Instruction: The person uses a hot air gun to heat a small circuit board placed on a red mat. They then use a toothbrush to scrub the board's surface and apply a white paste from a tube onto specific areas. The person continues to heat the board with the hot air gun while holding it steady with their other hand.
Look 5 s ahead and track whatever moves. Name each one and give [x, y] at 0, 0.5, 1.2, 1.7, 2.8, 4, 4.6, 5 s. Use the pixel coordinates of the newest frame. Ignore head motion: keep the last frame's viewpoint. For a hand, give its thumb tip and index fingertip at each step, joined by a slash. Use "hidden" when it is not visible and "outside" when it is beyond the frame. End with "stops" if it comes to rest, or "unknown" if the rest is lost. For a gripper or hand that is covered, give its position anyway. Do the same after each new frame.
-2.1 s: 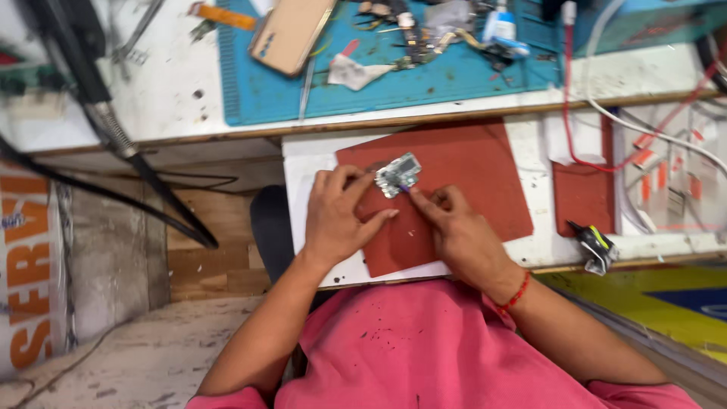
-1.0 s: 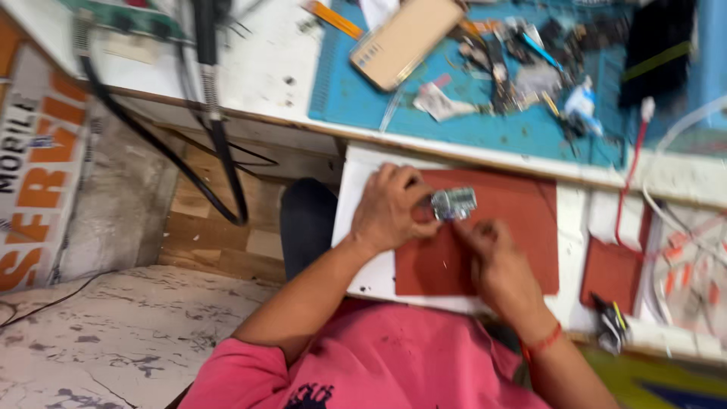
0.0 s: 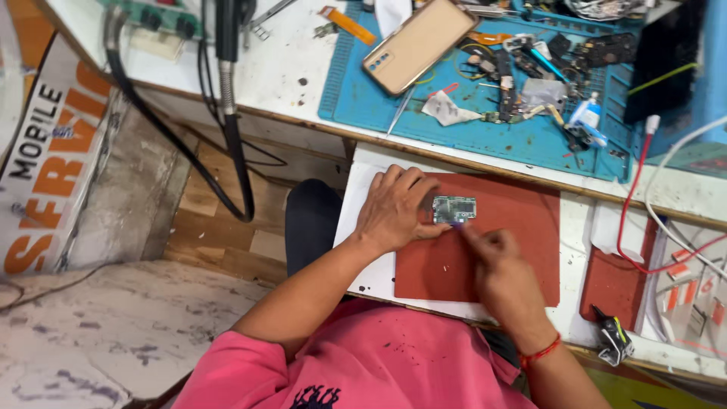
purple toothbrush: [458, 224] [468, 204] [460, 204] [452, 215] [464, 219] [444, 223] [623, 262] [613, 154]
crumpled black and yellow paste tube: [612, 336] [612, 336] [612, 336] [612, 336] [612, 336] [612, 336] [606, 291] hidden
left hand: [445, 230]/[435, 190] [438, 229]/[432, 198] [441, 226]/[429, 194] [442, 228]/[437, 198] [440, 229]/[435, 197] [436, 233]/[427, 200] stops
right hand: [487, 249]/[471, 217] [484, 252]/[464, 215] [481, 253]/[461, 217] [479, 252]/[463, 218] [485, 257]/[466, 223] [472, 261]/[461, 226] [592, 285]/[619, 278] [570, 182]/[577, 162]

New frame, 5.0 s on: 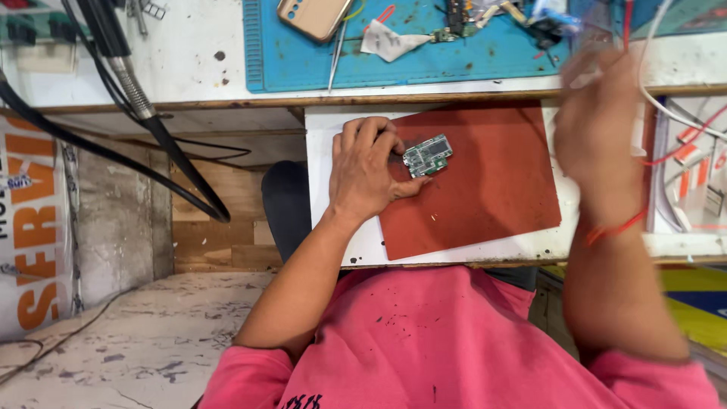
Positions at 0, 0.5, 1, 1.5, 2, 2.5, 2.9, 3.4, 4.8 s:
purple toothbrush: [593, 40] [444, 140] [426, 170] [435, 167] [433, 177] [443, 152] [428, 174] [422, 165] [420, 172]
right hand: [550, 88]/[553, 62] [469, 194]/[440, 162] [469, 193]/[437, 161] [478, 196]/[449, 163] [478, 214]/[446, 180] [469, 207]/[438, 174] [467, 195]/[437, 163] [459, 205]/[427, 174] [459, 195]/[435, 163]

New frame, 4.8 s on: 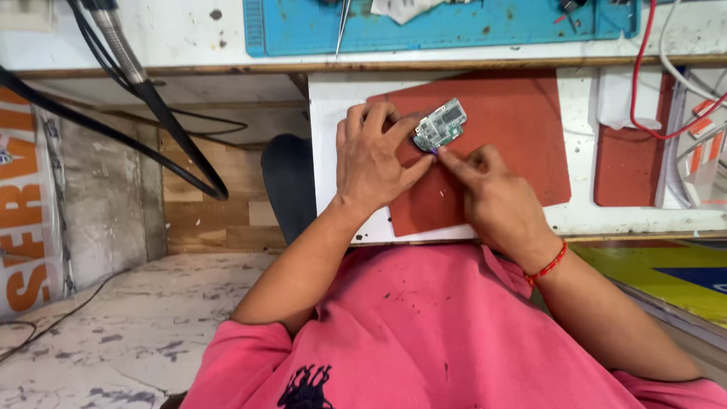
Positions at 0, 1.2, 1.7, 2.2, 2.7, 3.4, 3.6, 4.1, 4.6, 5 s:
small green circuit board: [440, 125] [441, 134] [443, 133] [443, 136] [449, 145] stops
purple toothbrush: [434, 149] [457, 116] [439, 144] [431, 158] [456, 155] [465, 131] [474, 126] [464, 142] [449, 143] [475, 129]
left hand: [428, 161]/[416, 124] [426, 164]/[411, 126] [428, 160]/[412, 111] [429, 168]/[411, 128] [440, 165]/[425, 132] [443, 168]/[424, 139] [441, 167]/[424, 140] [439, 165]/[433, 125] [440, 167]/[424, 131] [438, 166]/[424, 130]
right hand: [474, 174]/[451, 140] [489, 166]/[459, 136] [485, 185]/[451, 149] [483, 184]/[450, 151] [495, 183]/[469, 145] [493, 177]/[467, 139] [497, 174]/[472, 138] [491, 183]/[463, 147] [493, 177]/[464, 142] [495, 182]/[465, 148]

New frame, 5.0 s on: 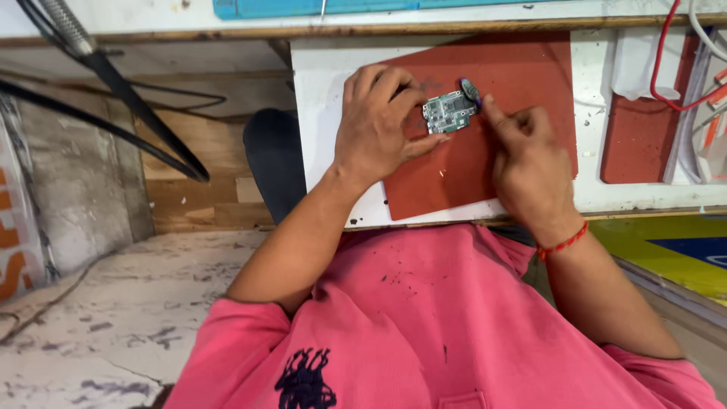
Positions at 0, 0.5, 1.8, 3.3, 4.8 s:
purple toothbrush: [477, 100] [473, 93] [466, 107] [456, 114] [459, 97]
left hand: [437, 140]/[422, 101] [438, 147]/[422, 112] [433, 143]/[424, 97] [435, 147]/[418, 110] [432, 149]/[416, 115]

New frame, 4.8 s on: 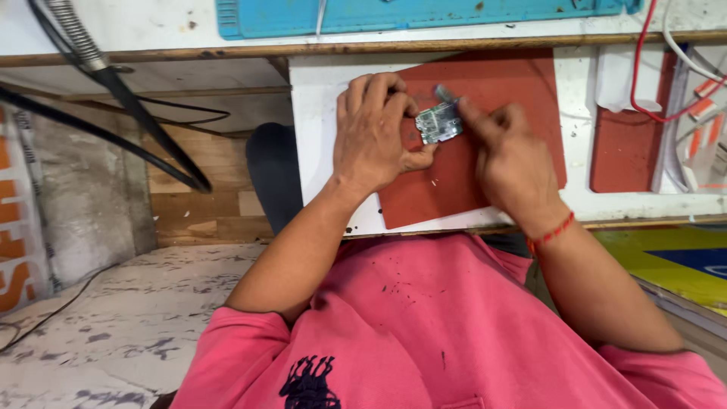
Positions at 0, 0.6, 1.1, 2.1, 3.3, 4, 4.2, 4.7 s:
small green circuit board: [440, 123] [443, 118] [447, 114] [440, 133] [429, 141] [421, 137] stops
purple toothbrush: [452, 100] [438, 136] [544, 110] [560, 107] stops
black hot air gun with hose: [62, 11] [62, 11] [62, 11] [405, 184] [336, 191] stops
left hand: [426, 149]/[410, 116] [425, 146]/[409, 112] [273, 61]/[219, 32] [369, 195]/[376, 166] [363, 172]/[363, 154] [363, 166]/[356, 154] [363, 167]/[356, 152] [368, 172]/[358, 155]
right hand: [486, 149]/[458, 113] [481, 159]/[450, 126] [552, 134]/[568, 119] [450, 166]/[460, 123] [457, 153]/[437, 127] [446, 149]/[434, 125] [445, 146]/[436, 123] [440, 144]/[435, 118]

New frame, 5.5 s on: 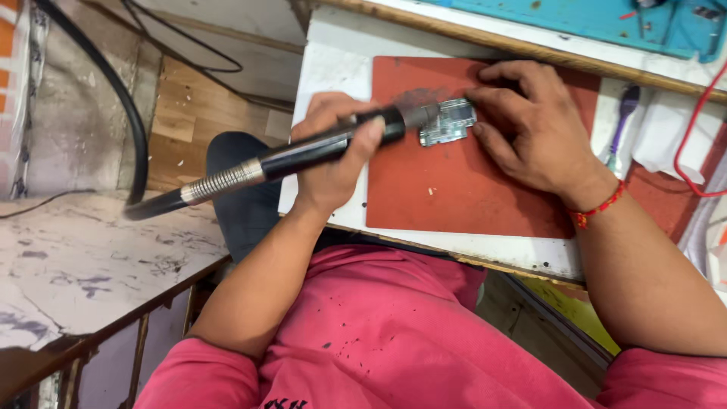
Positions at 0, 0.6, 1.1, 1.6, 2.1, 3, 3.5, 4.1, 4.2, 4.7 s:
black hot air gun with hose: [341, 141] [337, 153] [342, 145] [341, 138] [333, 143] [335, 146] [344, 165] [332, 166] [329, 157] [324, 156]
left hand: [380, 131]/[374, 113] [374, 134]/[369, 118] [384, 133]/[375, 112] [391, 139]/[384, 115] [377, 135]/[372, 115] [382, 143]/[372, 121] [376, 145]/[373, 128] [368, 153]/[363, 134] stops
right hand: [478, 127]/[472, 93] [479, 124]/[481, 91] [471, 135]/[471, 99] [471, 126]/[472, 96] [474, 119]/[476, 92] [472, 138]/[465, 91] [466, 146]/[463, 98] stops

